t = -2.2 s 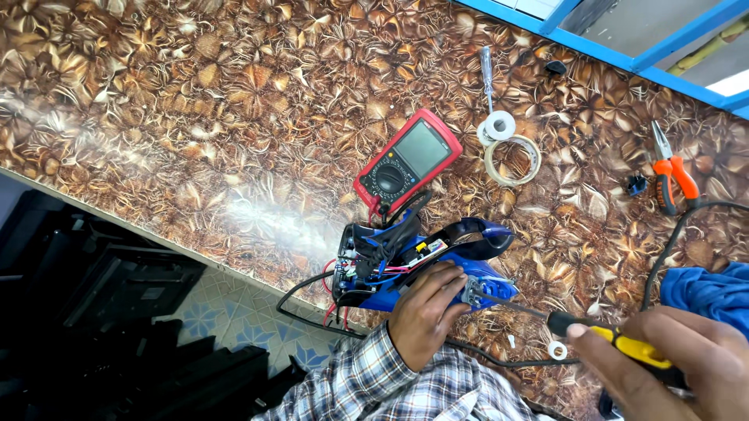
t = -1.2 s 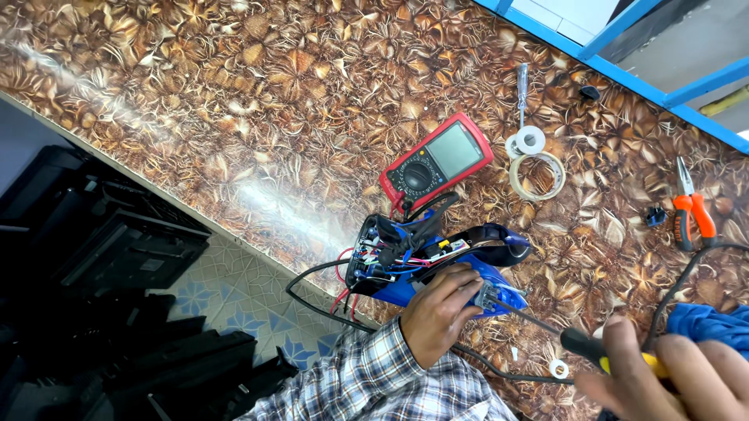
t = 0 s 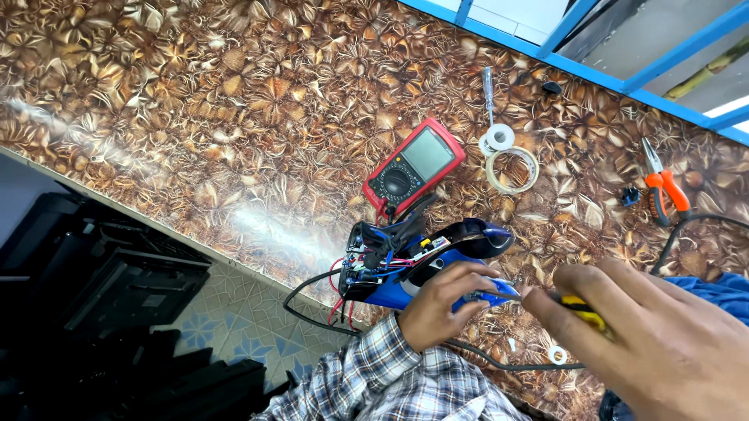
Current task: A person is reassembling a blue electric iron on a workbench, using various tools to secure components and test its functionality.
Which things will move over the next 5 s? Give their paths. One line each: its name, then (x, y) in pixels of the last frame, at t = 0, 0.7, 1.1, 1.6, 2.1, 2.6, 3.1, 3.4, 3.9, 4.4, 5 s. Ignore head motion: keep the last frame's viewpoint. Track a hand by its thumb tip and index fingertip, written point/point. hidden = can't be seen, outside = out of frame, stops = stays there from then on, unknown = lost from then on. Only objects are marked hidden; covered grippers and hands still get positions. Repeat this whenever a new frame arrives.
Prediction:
yellow and black screwdriver: (570, 305) (563, 302) (564, 297) (561, 307) (548, 308) (536, 301) (543, 313) (542, 313) (556, 298) (675, 308) (538, 278)
blue electric iron body: (400, 285) (399, 285) (399, 287) (399, 287) (400, 286) (401, 286) (404, 287) (404, 287) (405, 287) (420, 287) (474, 301)
black and blue iron handle cover: (466, 237) (466, 237) (466, 237) (466, 237) (466, 237) (466, 237) (466, 237) (466, 237) (466, 237) (466, 237) (505, 250)
left hand: (486, 306)/(495, 289) (493, 307)/(494, 287) (494, 298)/(490, 284) (492, 299)/(489, 283) (496, 300)/(491, 284) (496, 302)/(491, 283) (497, 301)/(495, 283) (499, 303)/(495, 285) (502, 303)/(502, 284) (519, 323)/(517, 287) (520, 271)/(529, 240)
right hand: outside/(529, 294) outside/(534, 303) (559, 333)/(545, 285) outside/(514, 278) (529, 337)/(572, 286) (531, 321)/(558, 292) (533, 413)/(515, 311) (534, 405)/(534, 327) (536, 324)/(571, 287) (710, 333)/(729, 324) (534, 313)/(533, 293)

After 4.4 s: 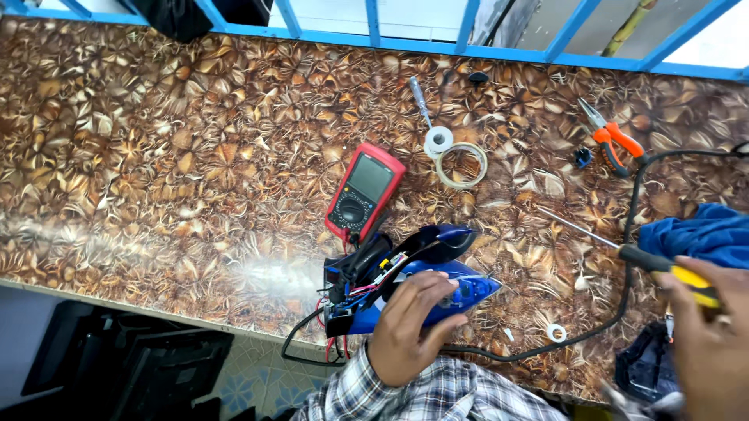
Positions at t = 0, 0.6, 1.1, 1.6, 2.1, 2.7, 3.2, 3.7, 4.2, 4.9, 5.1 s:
yellow and black screwdriver: (635, 256) (518, 263) stops
blue electric iron body: (384, 304) (437, 303) (424, 297) (423, 304) stops
black and blue iron handle cover: (431, 244) (462, 243) (470, 239) (477, 246) (471, 246) (467, 237) (473, 240) (471, 241) (448, 249) (455, 254) (457, 254)
left hand: (465, 318)/(455, 284) (474, 262)/(476, 230) (485, 227)/(500, 222) (502, 242)/(504, 226) (493, 251)/(492, 235) (491, 250)/(488, 229) (499, 256)/(493, 228) (493, 263)/(489, 230) (432, 246)/(455, 231) (454, 262)/(464, 245) (452, 261)/(460, 248)
right hand: (667, 274)/(682, 260) (503, 298)/(503, 277) (484, 278)/(478, 271) (475, 284)/(481, 269) (510, 260)/(506, 253) (499, 248)/(493, 247) (508, 251)/(491, 262) (489, 243)/(479, 244) (492, 256)/(484, 255) (489, 253)/(479, 251) (488, 253)/(476, 251)

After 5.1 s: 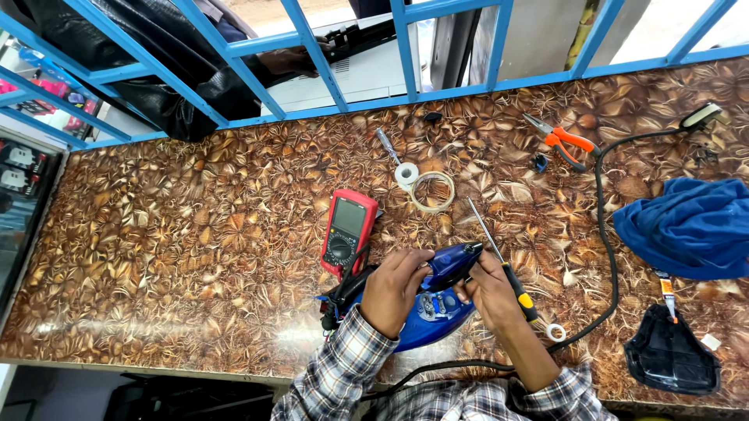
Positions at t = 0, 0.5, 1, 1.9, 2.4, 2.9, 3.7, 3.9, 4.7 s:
black and blue iron handle cover: (442, 267) (444, 267) (441, 269) (419, 251) (419, 252) (408, 253) (419, 251) (429, 244) (435, 258)
left hand: (427, 269)/(433, 256) (427, 272)/(437, 259) (418, 272)/(429, 259) (409, 260)/(408, 252) (408, 266)/(411, 252) (403, 261)/(392, 222) (399, 263)/(396, 234) (401, 263)/(411, 245) (398, 255)/(414, 243)
right hand: (468, 259)/(457, 260) (468, 260)/(458, 258) (476, 268)/(469, 256) (418, 266)/(430, 234) (423, 266)/(423, 238) (411, 252)/(405, 248) (442, 234)/(438, 232) (467, 202)/(463, 198) (467, 254)/(462, 247)

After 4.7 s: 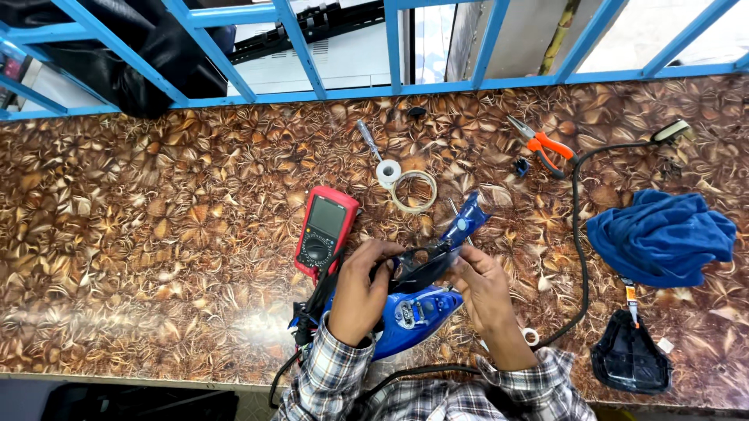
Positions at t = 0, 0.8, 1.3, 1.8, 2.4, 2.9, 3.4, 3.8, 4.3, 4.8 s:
black and blue iron handle cover: (424, 265) (442, 268) (448, 268) (448, 266) (439, 258) (440, 261) (437, 263) (440, 273) (434, 275) (426, 264)
left hand: (387, 264)/(405, 252) (440, 283)/(436, 257) (441, 288)/(436, 263) (438, 286)/(434, 260) (430, 267)/(427, 250) (416, 255)/(425, 254) (419, 239)/(418, 242) (423, 245)/(422, 247) (414, 247)/(412, 247) (410, 235)/(409, 236)
right hand: (454, 260)/(449, 253) (459, 259)/(446, 259) (461, 261)/(459, 242) (456, 264)/(444, 258) (465, 265)/(453, 269) (457, 275)/(448, 269) (445, 296)/(442, 287) (447, 284)/(443, 286) (442, 282)/(446, 284) (435, 281)/(439, 271)

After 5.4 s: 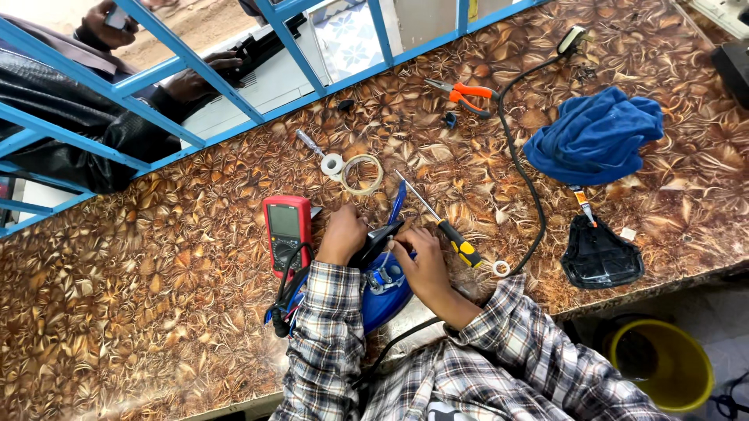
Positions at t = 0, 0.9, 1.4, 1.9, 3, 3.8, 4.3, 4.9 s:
blue electric iron body: (372, 297) (372, 297) (372, 297) (372, 297) (366, 298) (366, 275) (348, 301) (332, 308)
black and blue iron handle cover: (377, 242) (382, 243) (394, 241) (388, 243) (391, 262) (396, 264) (375, 265) (337, 278)
left hand: (365, 220)/(363, 224) (370, 222)/(368, 225) (379, 220)/(376, 222) (378, 218)/(376, 219) (356, 236)/(358, 237) (352, 245)/(355, 242) (322, 264)/(323, 263) (281, 264)/(293, 267)
right hand: (392, 239)/(391, 247) (395, 237)/(394, 245) (399, 247)/(397, 248) (389, 249)/(388, 245) (398, 259)/(397, 260) (397, 263)/(394, 261) (404, 268)/(398, 258) (397, 265)/(396, 260)

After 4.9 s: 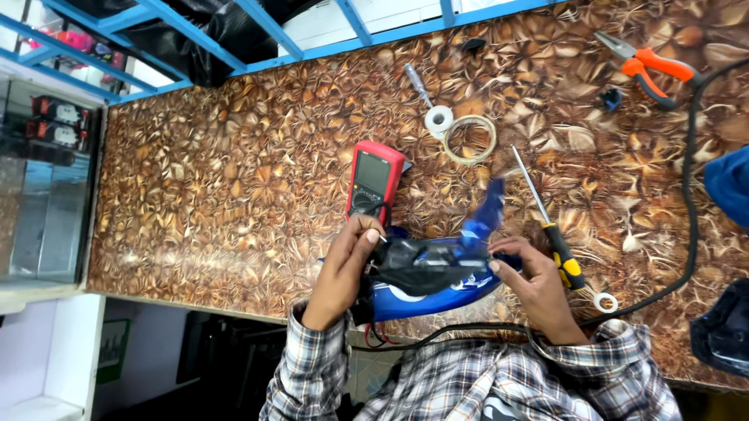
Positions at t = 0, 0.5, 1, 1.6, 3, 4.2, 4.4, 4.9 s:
blue electric iron body: (410, 290) (425, 281) (435, 271) (441, 266) (453, 266) (453, 304) (469, 303) (454, 285)
black and blue iron handle cover: (427, 264) (459, 273) (463, 270) (476, 266) (483, 255) (491, 274) (500, 275) (490, 266)
left hand: (371, 231)/(382, 235) (403, 252)/(406, 250) (404, 251)/(406, 255) (447, 253)/(450, 249) (459, 227)/(455, 230) (478, 246)/(471, 248) (478, 255)/(473, 254) (468, 254)/(463, 251)
right hand: (491, 264)/(492, 256) (491, 265)/(489, 254) (502, 268)/(494, 256) (506, 265)/(499, 254) (509, 261)/(507, 242) (514, 265)/(516, 253) (537, 276)/(517, 266) (523, 271)/(515, 263)

